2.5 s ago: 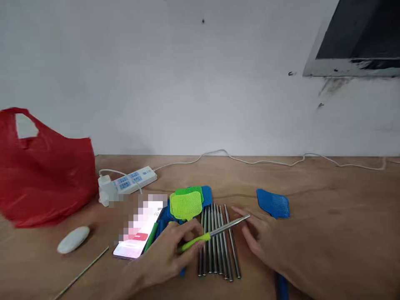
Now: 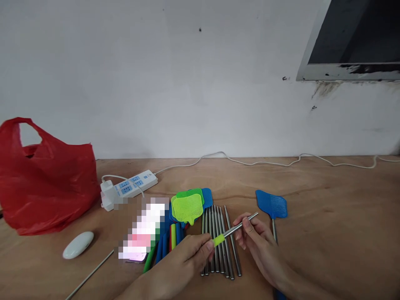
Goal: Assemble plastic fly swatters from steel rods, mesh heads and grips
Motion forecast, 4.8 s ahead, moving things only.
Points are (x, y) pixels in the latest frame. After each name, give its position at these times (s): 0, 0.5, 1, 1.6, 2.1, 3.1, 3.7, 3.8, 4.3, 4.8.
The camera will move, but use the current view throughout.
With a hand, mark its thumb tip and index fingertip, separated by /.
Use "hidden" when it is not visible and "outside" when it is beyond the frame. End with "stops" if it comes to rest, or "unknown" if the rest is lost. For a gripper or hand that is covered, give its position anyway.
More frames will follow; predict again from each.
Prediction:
lime green grip: (216, 242) (177, 231) (169, 246) stops
telescopic steel rod: (236, 227) (248, 234) (264, 236) (237, 233) (220, 240) (233, 267) (218, 266) (222, 264) (245, 252) (261, 256)
left hand: (216, 240)/(215, 263) (180, 230)/(172, 242) (173, 227)/(158, 247) (207, 250)/(208, 242) (208, 251)/(217, 249) (196, 267)/(195, 268) (199, 264)/(196, 268) (207, 261)/(205, 265) (212, 262)/(212, 273) (208, 251)/(211, 259)
right hand: (243, 216)/(235, 225) (254, 211)/(249, 224) (263, 206)/(260, 224) (251, 218)/(247, 225) (225, 234)/(228, 239) (280, 253)/(277, 250) (240, 257)/(235, 258) (240, 251)/(234, 242) (266, 238)/(258, 234) (249, 237)/(253, 231)

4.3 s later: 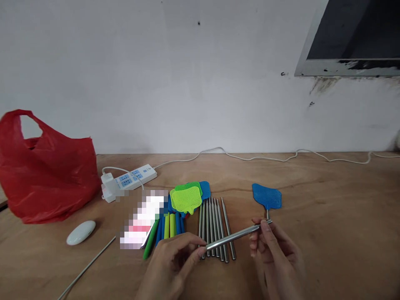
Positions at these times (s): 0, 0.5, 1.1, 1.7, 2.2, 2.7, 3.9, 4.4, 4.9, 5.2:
telescopic steel rod: (238, 235) (252, 240) (226, 226) (227, 224) (228, 224) (228, 222) (229, 219) stops
blue mesh swatter head: (267, 196) (267, 196) (267, 196) (267, 196) (267, 196) (267, 196) (242, 193) (264, 170) (287, 199) (269, 194)
telescopic steel rod: (268, 217) (268, 217) (268, 217) (268, 217) (268, 217) (268, 217) (257, 225) (257, 209) (233, 223) (225, 212)
blue grip: (270, 265) (270, 265) (270, 265) (270, 265) (270, 265) (270, 265) (279, 271) (249, 260) (205, 240) (197, 230)
left hand: (207, 246)/(208, 256) (204, 236)/(207, 244) (201, 242)/(210, 230) (199, 260)/(207, 234) (200, 258)/(206, 230) (201, 257)/(208, 229) (204, 243)/(209, 232) (206, 245)/(210, 233) (213, 245)/(213, 247) (203, 235)/(205, 238)
right hand: (257, 224)/(251, 221) (243, 225)/(248, 221) (234, 244)/(227, 224) (235, 260)/(225, 229) (232, 264)/(225, 226) (232, 258)/(226, 222) (267, 242)/(266, 224) (245, 221)/(248, 220) (240, 214)/(230, 217) (247, 201)/(240, 202)

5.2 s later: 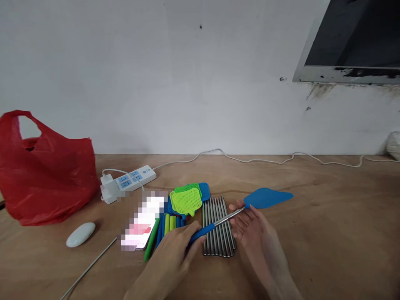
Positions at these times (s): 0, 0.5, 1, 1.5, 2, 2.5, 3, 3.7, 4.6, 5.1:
blue mesh swatter head: (267, 197) (264, 205) (256, 210) (273, 206) (279, 202) (288, 198) (263, 206) (274, 197) (267, 197) (298, 221)
telescopic steel rod: (227, 217) (220, 222) (216, 233) (222, 230) (223, 229) (227, 218) (214, 223) (227, 222) (232, 225) (246, 252)
blue grip: (200, 234) (191, 236) (187, 241) (183, 246) (179, 251) (176, 237) (178, 240) (202, 239) (211, 242) (226, 267)
left hand: (203, 237)/(205, 240) (192, 240)/(191, 243) (203, 245)/(199, 256) (198, 247)/(195, 256) (192, 247)/(192, 249) (186, 238)/(185, 235) (189, 240)/(186, 241) (206, 243)/(206, 250) (208, 249)/(206, 253) (223, 274)/(220, 275)
right hand: (246, 205)/(239, 205) (254, 201)/(245, 207) (242, 207)/(238, 215) (259, 203)/(260, 208) (267, 199)/(266, 203) (278, 193)/(267, 194) (251, 202)/(240, 208) (236, 215)/(234, 213) (244, 206)/(243, 211) (255, 211)/(268, 242)

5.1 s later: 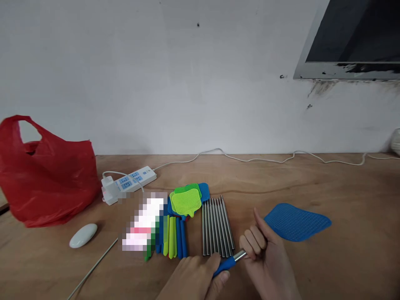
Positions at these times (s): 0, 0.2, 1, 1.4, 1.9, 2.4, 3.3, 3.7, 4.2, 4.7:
blue mesh swatter head: (296, 223) (290, 221) (272, 189) (237, 187) (207, 209) (199, 219) (197, 225) (197, 226) (177, 209) (198, 233)
telescopic steel rod: (244, 253) (238, 255) (253, 257) (255, 258) (249, 250) (244, 244) (260, 257) (263, 257) (274, 246) (254, 239)
blue grip: (224, 267) (210, 256) (174, 226) (174, 234) hidden hidden hidden hidden hidden hidden
right hand: (253, 212)/(265, 242) (251, 215)/(258, 235) (248, 208)/(256, 224) (238, 210)/(239, 227) (224, 229)/(226, 244) (226, 239)/(218, 227) (227, 240)/(222, 255) (227, 237)/(219, 253) (239, 229)/(229, 236) (230, 230)/(221, 230)

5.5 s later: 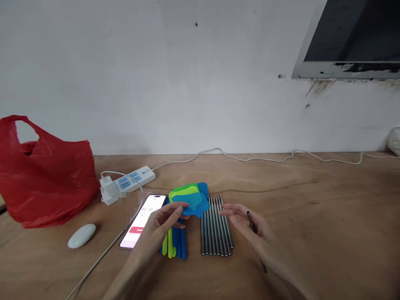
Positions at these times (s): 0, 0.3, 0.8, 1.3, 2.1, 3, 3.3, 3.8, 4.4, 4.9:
telescopic steel rod: (256, 238) (255, 231) (258, 236) (248, 229) (226, 236) (220, 237) (214, 235) (205, 232) (201, 225) (213, 231)
left hand: (186, 206)/(189, 208) (185, 198)/(182, 198) (182, 205)/(186, 203) (179, 231)/(184, 227) (210, 260)/(214, 249) (192, 247)/(197, 249) (171, 250)/(176, 238) (167, 245)/(173, 238) (165, 235)/(171, 229) (199, 239)/(201, 249)
right hand: (232, 217)/(223, 211) (230, 217)/(223, 218) (248, 203)/(241, 225) (243, 208)/(238, 219) (238, 224)/(240, 229) (251, 231)/(245, 226) (255, 227)/(253, 222) (250, 223)/(245, 217) (239, 217)/(243, 221) (233, 222)/(234, 227)

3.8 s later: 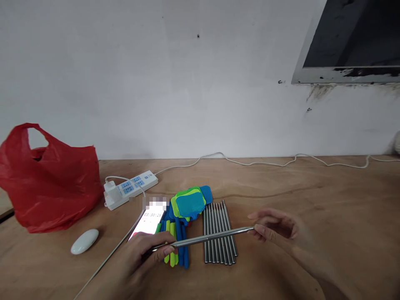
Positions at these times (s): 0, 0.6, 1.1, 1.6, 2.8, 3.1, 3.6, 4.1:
telescopic steel rod: (209, 238) (204, 230) (216, 236) (254, 225) (238, 220) (239, 227) (237, 230) (237, 231)
left hand: (170, 251)/(176, 243) (168, 241)/(174, 234) (202, 244)/(204, 255) (201, 240)/(204, 241) (206, 255)/(211, 253) (207, 255)/(212, 248) (202, 251)/(208, 248) (203, 230)/(200, 239)
right hand: (254, 228)/(249, 222) (243, 222)/(246, 226) (236, 227)/(237, 232) (265, 213)/(265, 216) (239, 232)/(236, 233) (236, 234)/(237, 244) (237, 237)/(237, 241) (234, 201)/(234, 210)

